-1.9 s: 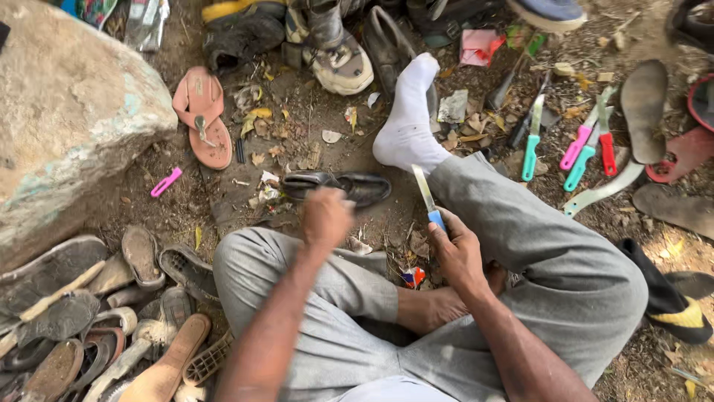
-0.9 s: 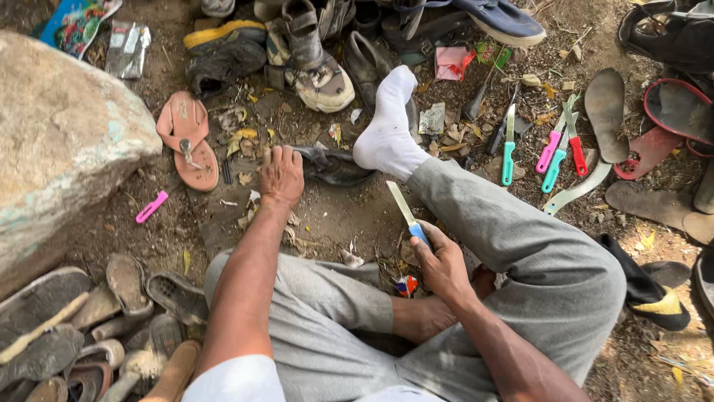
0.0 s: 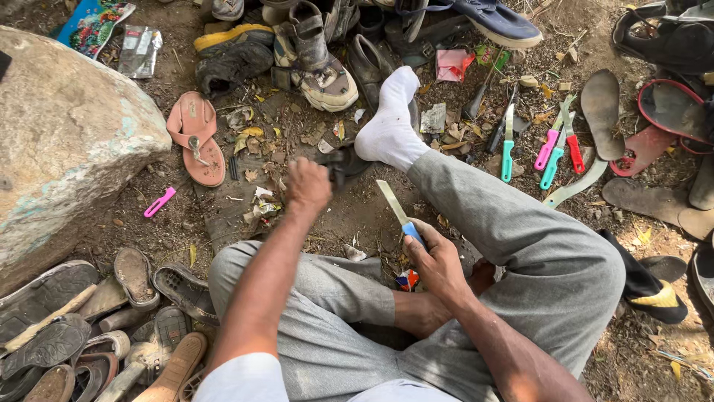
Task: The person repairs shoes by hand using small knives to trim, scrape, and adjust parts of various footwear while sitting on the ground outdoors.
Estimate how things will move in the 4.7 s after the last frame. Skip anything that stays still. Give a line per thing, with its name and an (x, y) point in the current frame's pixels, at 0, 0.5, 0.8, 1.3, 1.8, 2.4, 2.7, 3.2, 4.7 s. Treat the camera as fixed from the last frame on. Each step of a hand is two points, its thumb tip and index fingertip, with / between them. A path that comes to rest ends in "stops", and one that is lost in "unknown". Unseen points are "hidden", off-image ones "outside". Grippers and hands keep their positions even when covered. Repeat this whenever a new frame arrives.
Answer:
blue-handled knife: (403, 219) (387, 191) (369, 173) (366, 181) (358, 203) (367, 234) (356, 244) (373, 244) (395, 241)
black leather shoe: (338, 165) (348, 169) (350, 168) (347, 168) (347, 173) (369, 171) (362, 175) (380, 185) (376, 190)
left hand: (322, 174)/(316, 180) (353, 183)/(346, 187) (354, 180)/(347, 185) (351, 179)/(343, 180) (348, 182)/(342, 183) (368, 179)/(369, 186) (356, 178)/(360, 178) (374, 220)/(368, 216) (387, 210)/(382, 213)
right hand: (408, 239)/(407, 223) (396, 206)/(394, 191) (379, 188)/(376, 177) (374, 189)/(371, 185) (357, 214)/(354, 214) (364, 243)/(367, 238) (356, 249)/(359, 248) (375, 248)/(371, 247) (397, 242)/(399, 238)

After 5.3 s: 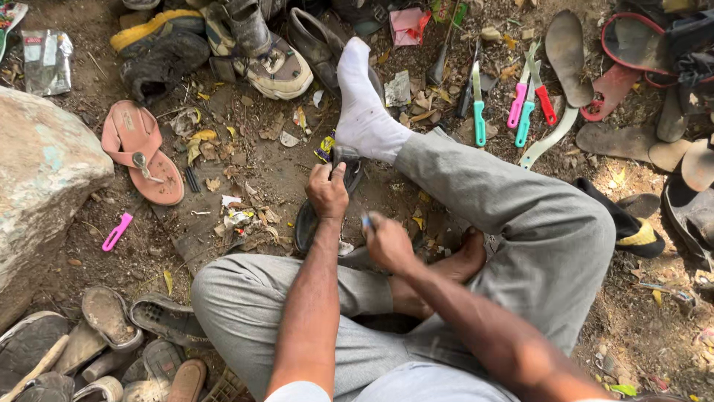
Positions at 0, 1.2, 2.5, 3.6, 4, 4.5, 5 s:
blue-handled knife: (365, 221) (359, 253) (373, 264) (345, 223) (333, 212) (339, 228) (394, 232)
black leather shoe: (334, 192) (321, 185) (349, 193) (319, 200) (311, 204) (311, 224) (333, 186)
left hand: (343, 164)/(337, 170) (305, 156)/(303, 154) (333, 187)/(338, 192) (318, 203)/(313, 218) (315, 218)/(312, 231) (322, 245)/(322, 248) (329, 201)/(323, 207)
right hand: (367, 220)/(367, 218) (367, 266)/(366, 258) (371, 273)/(374, 270) (360, 231)/(346, 211) (354, 231)/(349, 227) (372, 250)/(358, 243) (408, 245)/(399, 223)

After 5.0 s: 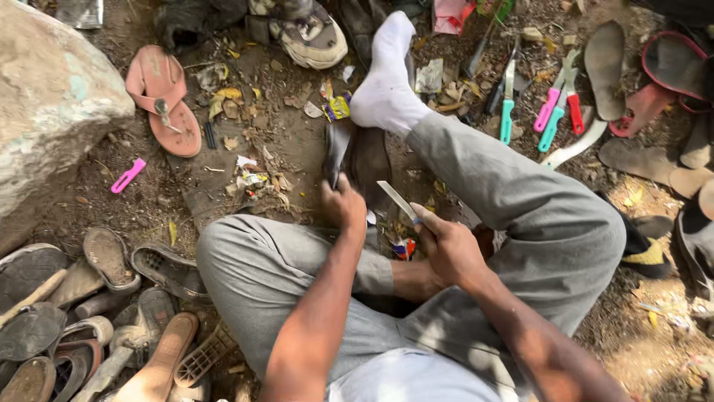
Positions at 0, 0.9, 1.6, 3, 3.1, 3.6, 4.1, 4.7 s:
blue-handled knife: (406, 209) (424, 194) (397, 182) (400, 159) (391, 169) (417, 163) (374, 180) (374, 181)
black leather shoe: (346, 159) (244, 161) (357, 140) (356, 148) (359, 158) (261, 203) hidden hidden
dusty grey-brown loafer: (359, 27) (359, 27) (359, 27) (359, 27) (359, 27) (359, 27) (359, 27) (348, 17)
left hand: (341, 173)/(333, 179) (295, 161)/(280, 170) (383, 182)/(358, 150) (359, 162)/(332, 155) (353, 169)/(339, 174) (253, 247)/(246, 234) (317, 68)/(316, 54) (308, 35)/(303, 35)
right hand: (419, 224)/(412, 201) (431, 208)/(427, 187) (402, 188)/(395, 169) (404, 178)/(401, 159) (399, 181)/(397, 164) (421, 182)/(421, 162) (381, 197)/(379, 177) (380, 191)/(376, 173)

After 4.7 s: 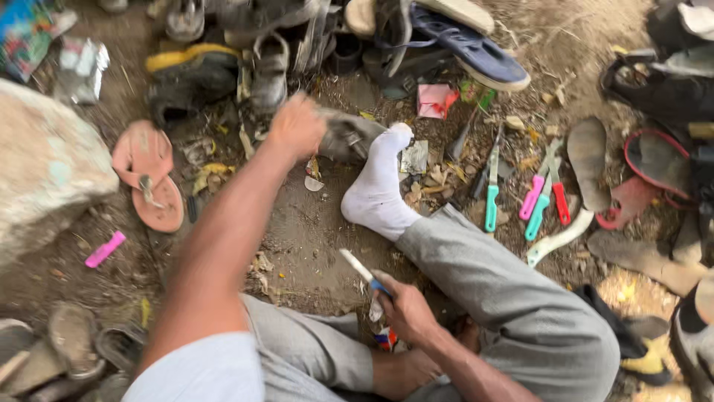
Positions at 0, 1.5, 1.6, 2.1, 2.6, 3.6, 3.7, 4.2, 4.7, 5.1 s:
blue-handled knife: (370, 279) (345, 231) (355, 242) (354, 247) (339, 258) (358, 287) (352, 284) (368, 281) (370, 284) (376, 284)
dusty grey-brown loafer: (348, 136) (318, 211) (324, 212) (328, 214) (328, 217) (349, 237) (347, 240) (368, 229) (369, 236) (320, 270)
left hand: (315, 138)/(311, 137) (326, 237)/(320, 244) (327, 235)/(320, 243) (329, 237)/(321, 242) (327, 238)/(321, 247) (347, 237)/(350, 240) (345, 236)/(349, 237) (363, 225)/(370, 222) (365, 267)/(362, 271) (359, 285)/(356, 287)
right hand: (376, 291)/(373, 270) (363, 260)/(354, 235) (367, 267)/(361, 242) (358, 256)/(354, 242) (341, 265)/(342, 253) (354, 294)/(356, 280) (354, 294)/(355, 285) (362, 284)/(369, 268) (369, 293)/(371, 282) (376, 289)/(372, 278)

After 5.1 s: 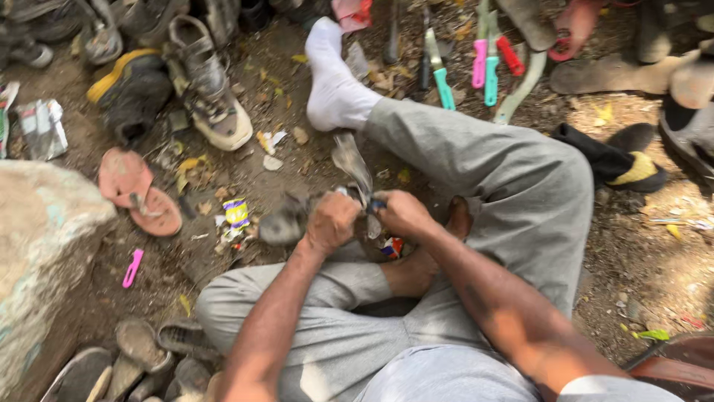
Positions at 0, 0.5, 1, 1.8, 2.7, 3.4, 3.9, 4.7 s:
blue-handled knife: (374, 204) (360, 181) (362, 184) (349, 195) (348, 210) (340, 223) (352, 253) (365, 200)
dusty grey-brown loafer: (312, 207) (291, 192) (296, 195) (300, 198) (294, 200) (299, 197) (310, 199) (313, 164)
left hand: (354, 207)/(353, 211) (334, 167)/(333, 168) (341, 165)/(336, 167) (324, 156)/(320, 157) (323, 169)/(314, 174) (304, 182)/(301, 179) (310, 177)/(309, 171) (348, 182)/(333, 182)
right hand: (375, 208)/(369, 200) (364, 195)/(360, 187) (366, 188)/(365, 178) (351, 203)/(350, 200) (352, 215)/(351, 205) (340, 225)/(340, 221) (353, 257)/(352, 249) (369, 207)/(366, 193)

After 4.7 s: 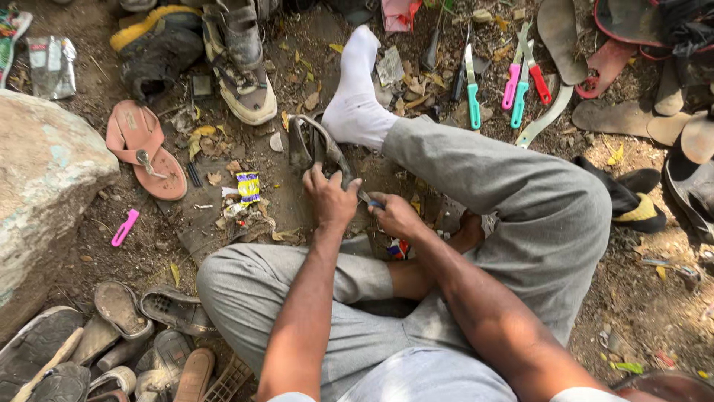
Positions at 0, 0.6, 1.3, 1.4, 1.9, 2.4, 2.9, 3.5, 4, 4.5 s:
blue-handled knife: (367, 200) (364, 233) (346, 234) (353, 245) (312, 171) (323, 205) (332, 216) (354, 235) (337, 197) (343, 205)
dusty grey-brown loafer: (324, 156) (323, 166) (306, 176) (304, 179) (286, 177) (282, 193) (288, 196) (278, 231) (293, 180) (311, 180)
left hand: (355, 180)/(339, 177) (331, 177)/(322, 164) (299, 173)/(309, 178) (316, 182)/(308, 190) (307, 196)/(289, 202) (302, 212)/(287, 213) (309, 226)/(293, 221) (307, 243)/(288, 242) (312, 202)/(301, 207) (329, 207)/(315, 209)
right hand: (371, 207)/(369, 194) (364, 241)/(362, 236) (349, 246)/(352, 239) (356, 249)/(355, 240) (324, 183)/(319, 176) (339, 218)/(329, 211) (352, 228)/(354, 226) (384, 263)/(362, 233) (334, 221)/(348, 203) (355, 217)/(364, 212)

